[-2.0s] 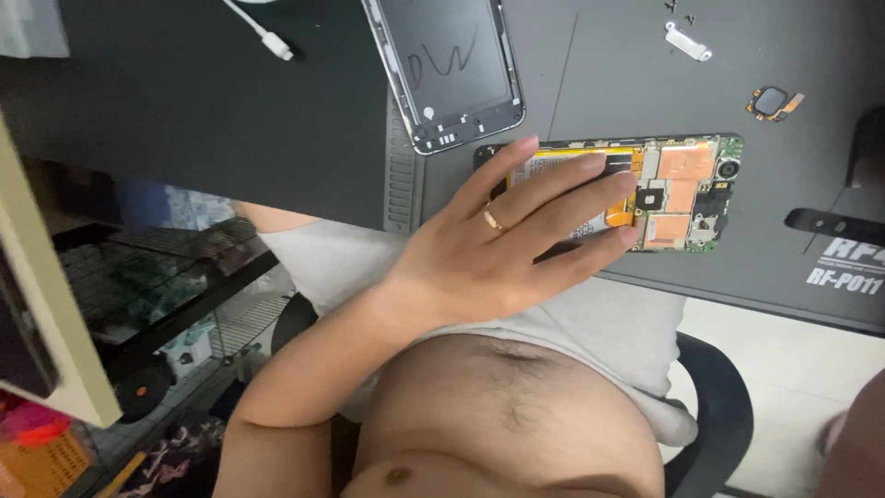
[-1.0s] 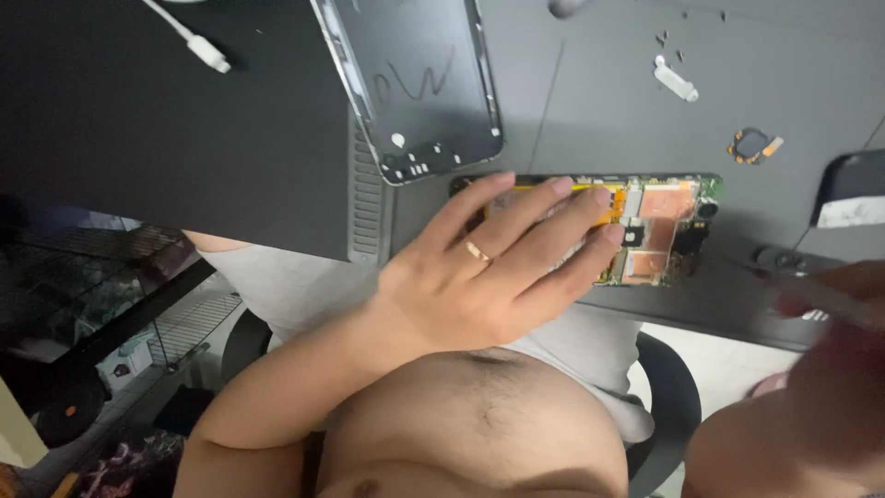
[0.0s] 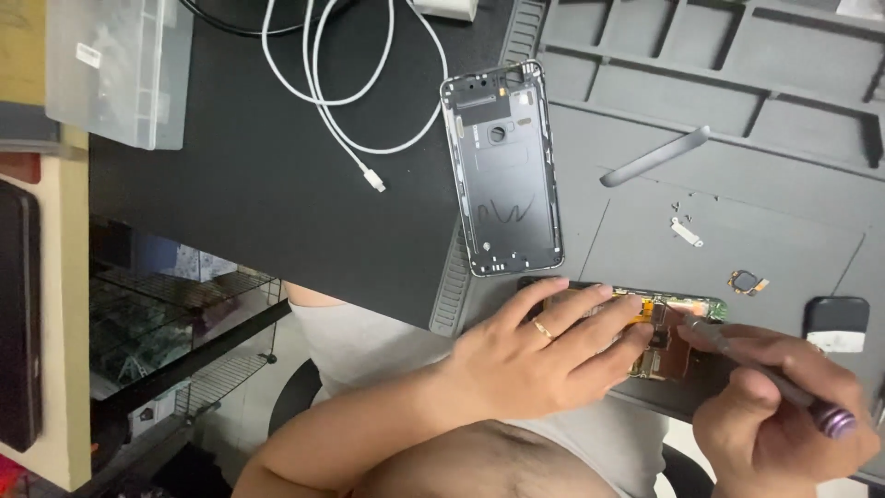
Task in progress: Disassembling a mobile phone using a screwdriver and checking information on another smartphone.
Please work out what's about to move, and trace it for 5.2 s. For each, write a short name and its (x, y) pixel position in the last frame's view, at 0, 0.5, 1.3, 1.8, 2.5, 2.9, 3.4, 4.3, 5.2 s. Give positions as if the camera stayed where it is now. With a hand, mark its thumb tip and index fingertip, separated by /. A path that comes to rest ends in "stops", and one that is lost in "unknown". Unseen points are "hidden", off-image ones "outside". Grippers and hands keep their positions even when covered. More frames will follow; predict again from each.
silver precision screwdriver with purple cap: (767, 376) (758, 359) (760, 351) (769, 342) (757, 358) (722, 322) (734, 314) (767, 311) (809, 314)
opened phone with exposed battery and circuit board: (619, 329) (621, 337) (622, 338) (625, 337) (613, 347) (600, 324) (612, 307) (642, 330) (649, 326)
left hand: (638, 357)/(637, 329) (635, 362)/(645, 330) (629, 353)/(641, 336) (631, 351)/(643, 332) (656, 295)/(646, 329) (654, 281)/(635, 293) (669, 273)/(625, 292) (647, 262)/(643, 287) (618, 248)/(646, 282)
right hand: (756, 370)/(754, 351) (699, 336)/(715, 331) (758, 330)/(706, 320) (723, 346)/(732, 343) (733, 324)/(749, 362) (702, 331)/(710, 322) (701, 326)/(714, 317) (751, 325)/(728, 313) (794, 332)/(781, 313)

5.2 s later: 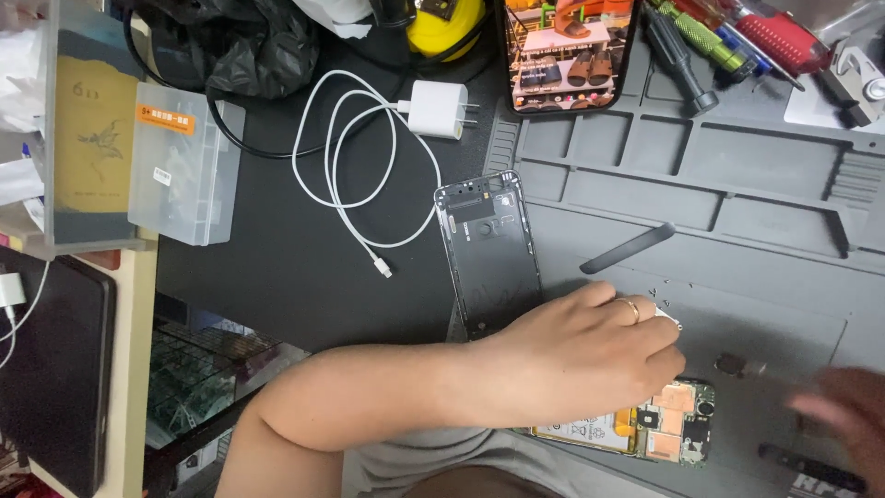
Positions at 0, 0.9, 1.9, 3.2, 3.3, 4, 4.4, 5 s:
silver precision screwdriver with purple cap: (823, 389) (825, 329) (832, 329) (825, 455) (824, 468) (762, 451) (763, 457) (722, 426)
left hand: (594, 337)/(617, 373) (629, 337)/(626, 376) (642, 339)/(631, 375) (627, 394)/(641, 365) (617, 373)/(624, 367) (600, 347)/(618, 371) (595, 348)/(622, 368) (593, 356)/(608, 382)
right hand: (808, 408)/(795, 386) (797, 340)/(803, 337) (806, 336)/(815, 341) unknown

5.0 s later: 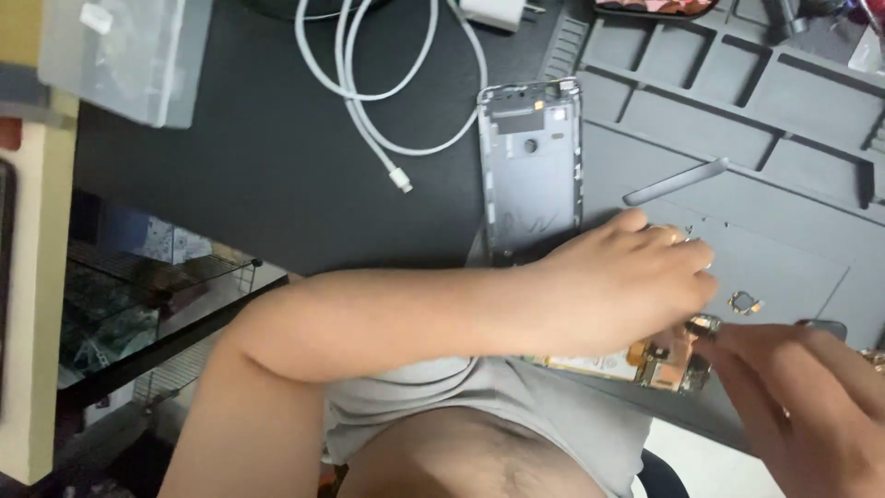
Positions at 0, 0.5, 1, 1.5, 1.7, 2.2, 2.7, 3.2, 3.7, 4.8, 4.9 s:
silver precision screwdriver with purple cap: (754, 353) (734, 348) (757, 362) (807, 373) outside (814, 259) (811, 276) (811, 276) (811, 276) (795, 278) (801, 277)
left hand: (638, 283)/(658, 307) (624, 296)/(636, 325) (626, 302)/(633, 329) (630, 299)/(643, 321) (634, 283)/(650, 320) (696, 259)/(679, 260) (825, 222)/(808, 224) (838, 195)/(849, 188) (802, 214)/(821, 218) (810, 251)/(808, 249) (826, 252)/(803, 252)
right hand: (713, 338)/(721, 345) (691, 350)/(725, 366) (687, 360)/(750, 386) (777, 379)/(792, 386) (869, 372)/outside (832, 268)/(851, 270) outside unknown

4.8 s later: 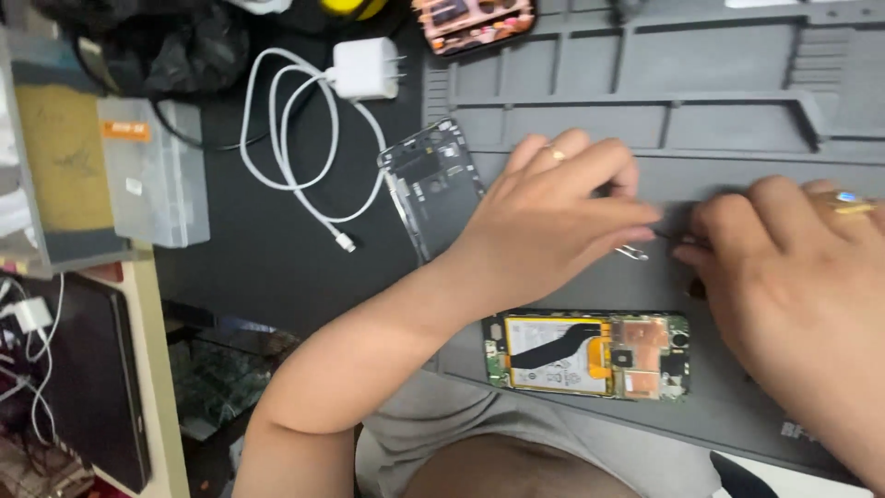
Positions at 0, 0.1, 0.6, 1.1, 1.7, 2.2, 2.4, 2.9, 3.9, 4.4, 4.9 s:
silver precision screwdriver with purple cap: (719, 246) (724, 244) (752, 236) (754, 239) (751, 240) (750, 243) (751, 244) (755, 247) (765, 247) (776, 241) (805, 238)
left hand: (643, 229)/(637, 228) (650, 228)/(636, 232) (632, 213)/(613, 227) (627, 217)/(601, 228) (628, 220)/(602, 224) (625, 218)/(604, 226) (621, 219)/(604, 223) (630, 206)/(554, 63) (640, 209)/(563, 67) (456, 84)/(360, 13) (318, 68)/(338, 64)
right hand: (676, 234)/(724, 237) (679, 236)/(732, 236) (726, 214)/(754, 222) (718, 231)/(738, 207) (709, 236)/(732, 208) (703, 243)/(728, 210) (706, 247)/(727, 211) (704, 254)/(725, 221) (710, 257)/(727, 219) (719, 250)/(740, 207) (758, 252)/(778, 219)

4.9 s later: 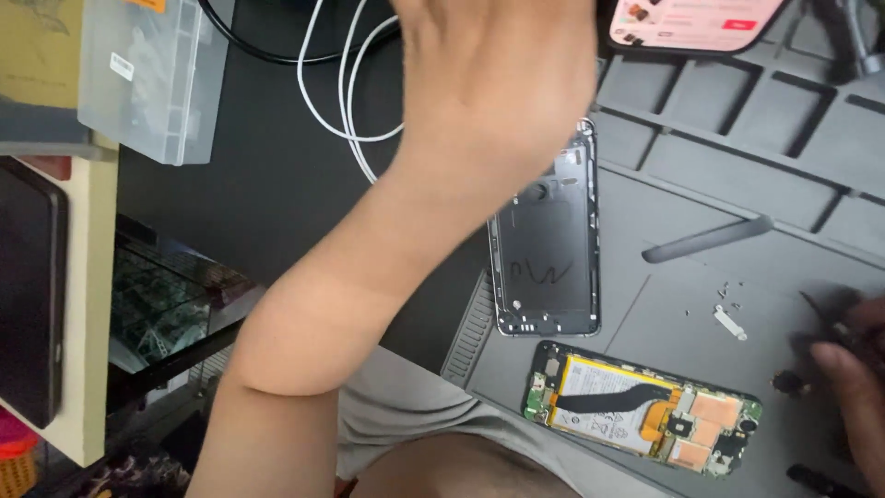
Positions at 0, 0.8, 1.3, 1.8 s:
left hand: (504, 14)/(548, 23) (518, 4)/outside (511, 19)/outside outside

